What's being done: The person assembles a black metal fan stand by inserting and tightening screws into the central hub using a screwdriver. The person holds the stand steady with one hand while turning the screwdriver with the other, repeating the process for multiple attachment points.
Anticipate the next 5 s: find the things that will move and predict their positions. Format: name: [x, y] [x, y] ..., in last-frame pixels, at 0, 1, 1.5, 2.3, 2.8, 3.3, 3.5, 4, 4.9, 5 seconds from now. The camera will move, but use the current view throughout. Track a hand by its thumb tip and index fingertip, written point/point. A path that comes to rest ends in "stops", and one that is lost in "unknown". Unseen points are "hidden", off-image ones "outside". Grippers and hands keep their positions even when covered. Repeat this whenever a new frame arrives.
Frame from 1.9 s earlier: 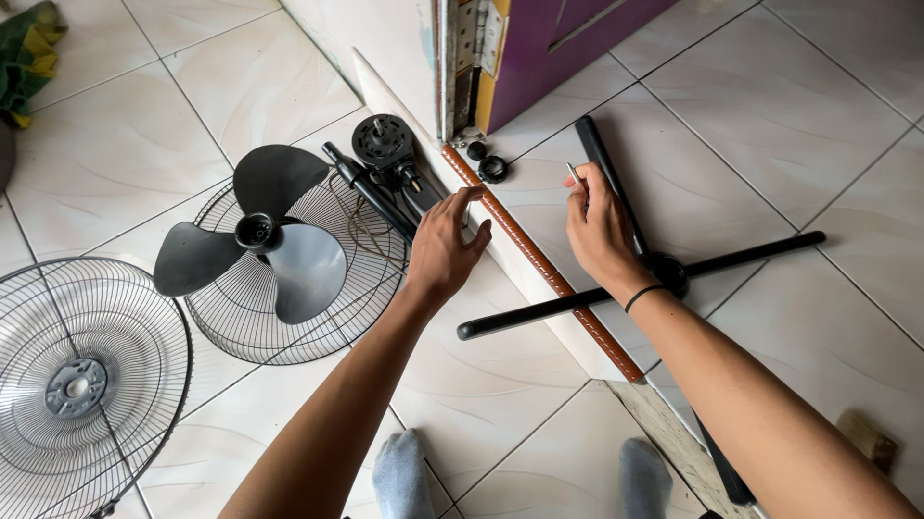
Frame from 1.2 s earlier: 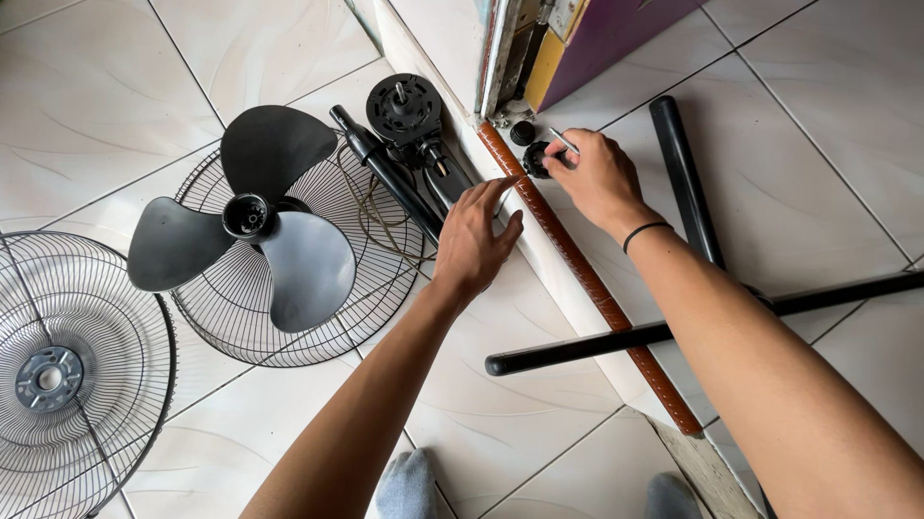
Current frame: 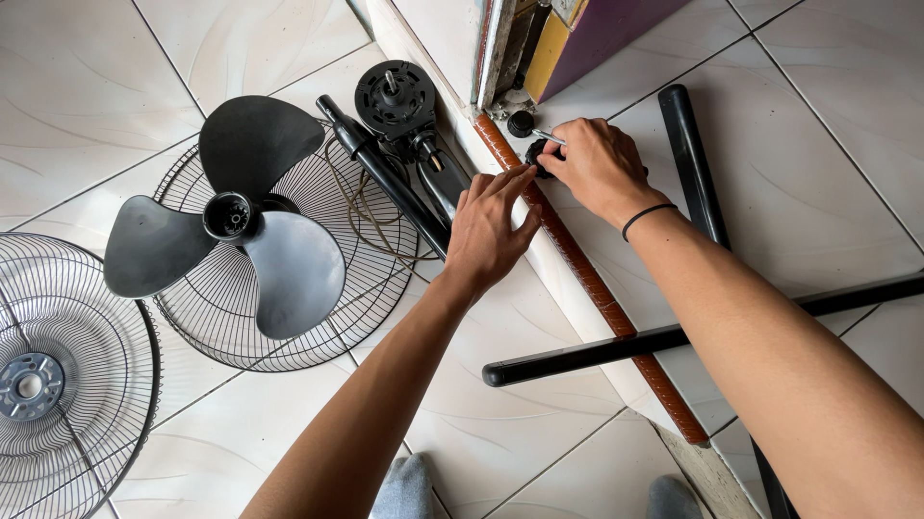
black-handled screwdriver: [557, 141] [601, 142] [759, 178] outside outside outside outside outside outside outside
small silver screw: hidden [552, 158] [677, 185] outside outside [868, 269] [873, 261] [884, 271] [918, 289] outside
left hand: [539, 210]/[529, 167] [545, 201]/[537, 167] [673, 218]/[679, 187] outside outside [842, 275]/[864, 257] [845, 271]/[863, 253] [851, 278]/[881, 264] [864, 275]/[882, 256] [872, 273]/[882, 251]
right hand: [544, 158]/[552, 156] [558, 160]/[566, 158] [680, 192]/[676, 182] outside outside outside outside outside outside outside

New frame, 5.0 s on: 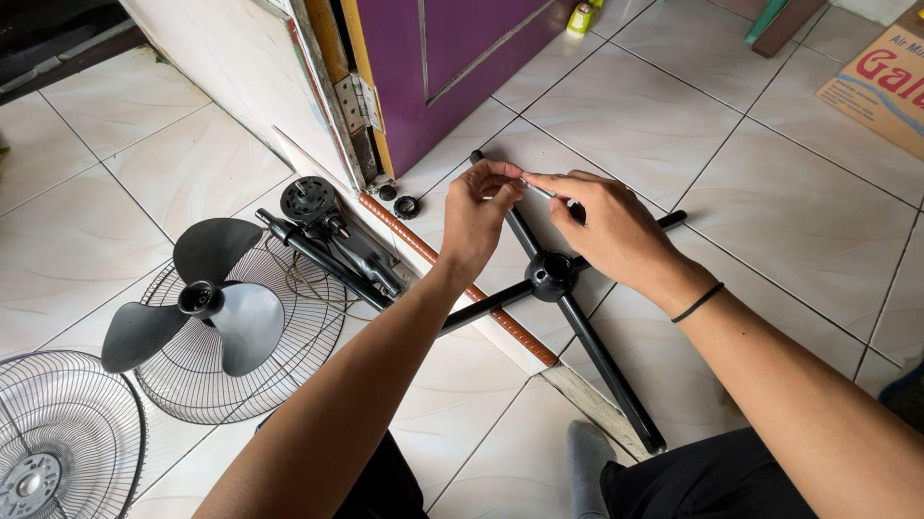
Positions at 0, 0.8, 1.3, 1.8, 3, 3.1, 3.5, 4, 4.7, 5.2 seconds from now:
black cross-shaped fan stand: [550, 275] [550, 275] [545, 270] [548, 272] [505, 193] [497, 189] [502, 193] [506, 201] stops
black-handled screwdriver: [569, 206] [606, 205] [624, 209] [625, 211] [618, 203] [610, 208] [577, 208] [583, 214] [568, 209] [553, 204]
small silver screw: [523, 180] [571, 187] [587, 190] [590, 197] [567, 172] [559, 177] [529, 180] [534, 186] [530, 192] hidden
left hand: [518, 184]/[522, 175] [533, 281]/[525, 205] [527, 308]/[535, 237] [537, 306]/[539, 241] [486, 237]/[476, 157] [481, 236]/[468, 154] [483, 236]/[489, 139] [486, 242]/[490, 172] [483, 246]/[490, 175] [476, 236]/[488, 177]
right hand: [550, 203]/[526, 176] [595, 205]/[574, 182] [616, 210]/[594, 191] [612, 208]/[589, 190] [596, 205]/[566, 167] [591, 210]/[561, 172] [558, 209]/[530, 177] [566, 211]/[536, 184] [563, 215]/[532, 186] [550, 209]/[528, 191]

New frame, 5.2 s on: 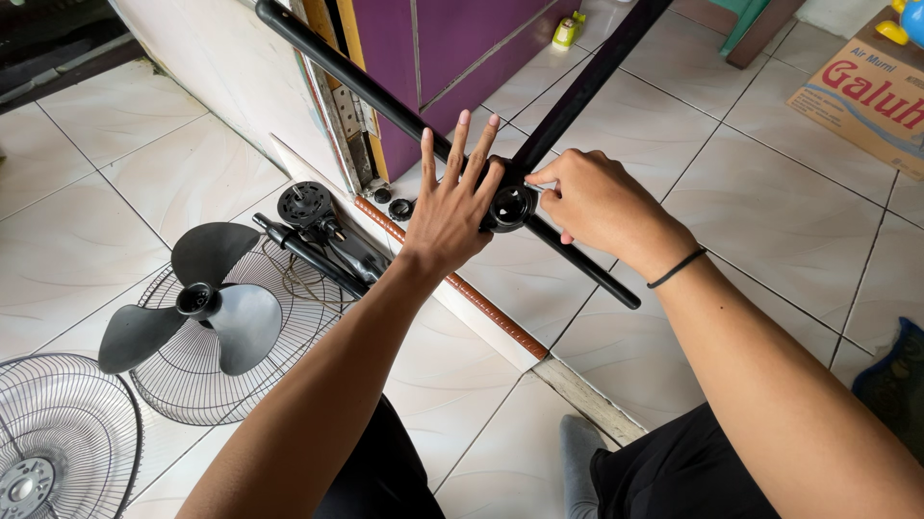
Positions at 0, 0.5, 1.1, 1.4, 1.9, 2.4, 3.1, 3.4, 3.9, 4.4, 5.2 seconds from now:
black cross-shaped fan stand: [508, 199] [507, 198] [510, 196] [513, 196] [505, 194] [503, 196] [503, 199] [506, 200] [506, 201] [512, 200] [495, 163]
black-handled screwdriver: [553, 193] [541, 181] [541, 178] [535, 180] [538, 177] [536, 171] [551, 191] [539, 187] [555, 196] [540, 187] [555, 158]
left hand: [479, 228]/[492, 171] [475, 227]/[491, 171] [482, 223]/[493, 167] [484, 225]/[499, 166] [481, 232]/[488, 166] [483, 235]/[488, 165] [479, 235]/[488, 168] [475, 230]/[490, 170] [477, 230]/[489, 172] [481, 222]/[497, 171] [465, 204]/[479, 117]
right hand: [551, 197]/[530, 182] [550, 190]/[533, 179] [550, 189]/[536, 176] [550, 187]/[549, 183] [548, 191]/[538, 170] [535, 188]/[540, 168] [547, 201]/[555, 192] [543, 190]/[557, 197] [547, 205]/[547, 192] [547, 187]/[559, 202] [541, 162]/[550, 145]

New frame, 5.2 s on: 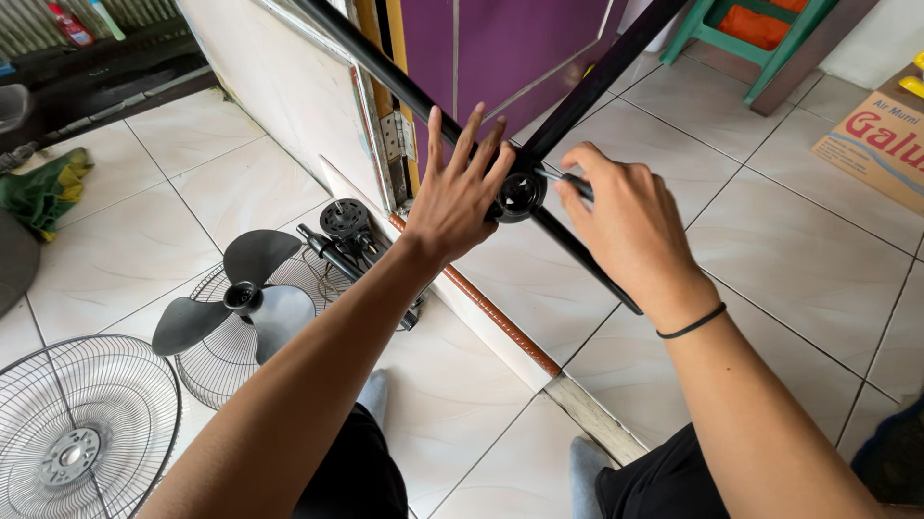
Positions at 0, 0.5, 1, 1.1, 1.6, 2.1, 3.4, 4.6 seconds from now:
black cross-shaped fan stand: [518, 187] [508, 189] [511, 190] [510, 191] [508, 194] [514, 202] [510, 200] [502, 204]
black-handled screwdriver: [576, 185] [564, 185] [567, 189] [563, 190] [565, 193] [572, 196] [562, 192] [560, 198]
left hand: [488, 225]/[505, 144] [482, 227]/[490, 159] [484, 227]/[493, 158] [480, 221]/[492, 159] [488, 233]/[493, 147] [499, 242]/[502, 162] [493, 230]/[488, 177] [486, 241]/[486, 165]
right hand: [563, 188]/[572, 173] [554, 193]/[557, 174] [552, 188]/[562, 174] [553, 201]/[559, 183] [551, 193]/[566, 190] [551, 192]/[569, 188] [551, 198]/[558, 187] [547, 200]/[556, 190]

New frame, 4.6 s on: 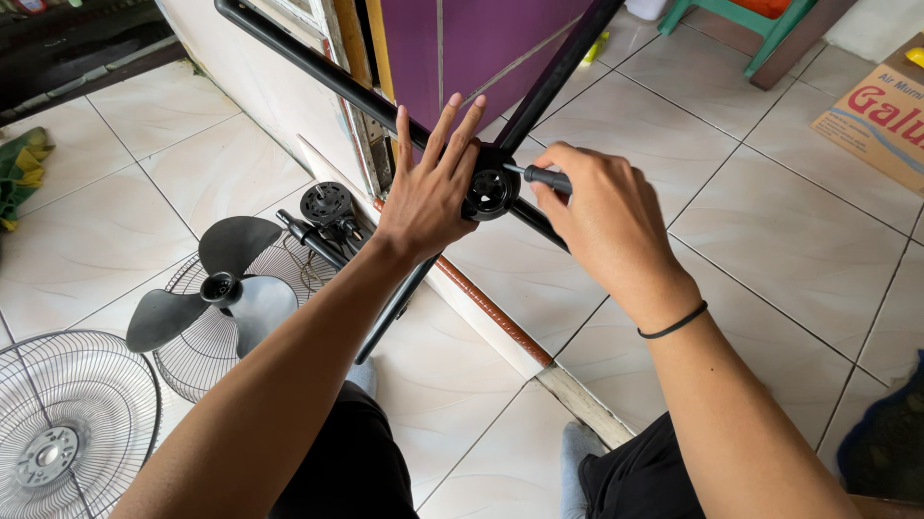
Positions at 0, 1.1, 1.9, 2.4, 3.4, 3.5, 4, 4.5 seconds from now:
black cross-shaped fan stand: [488, 185] [494, 170] [493, 176] [471, 182] stops
left hand: [473, 224]/[469, 144] [473, 206]/[472, 128] [470, 209]/[472, 132] [451, 219]/[449, 137] [456, 216]/[443, 134] [459, 216]/[444, 134] [460, 217]/[447, 135] [458, 218]/[445, 143]
right hand: [530, 180]/[540, 169] [538, 180]/[553, 159] [529, 166]/[552, 158] [510, 174]/[528, 167] [513, 169]/[525, 166] [510, 170]/[523, 164] stops

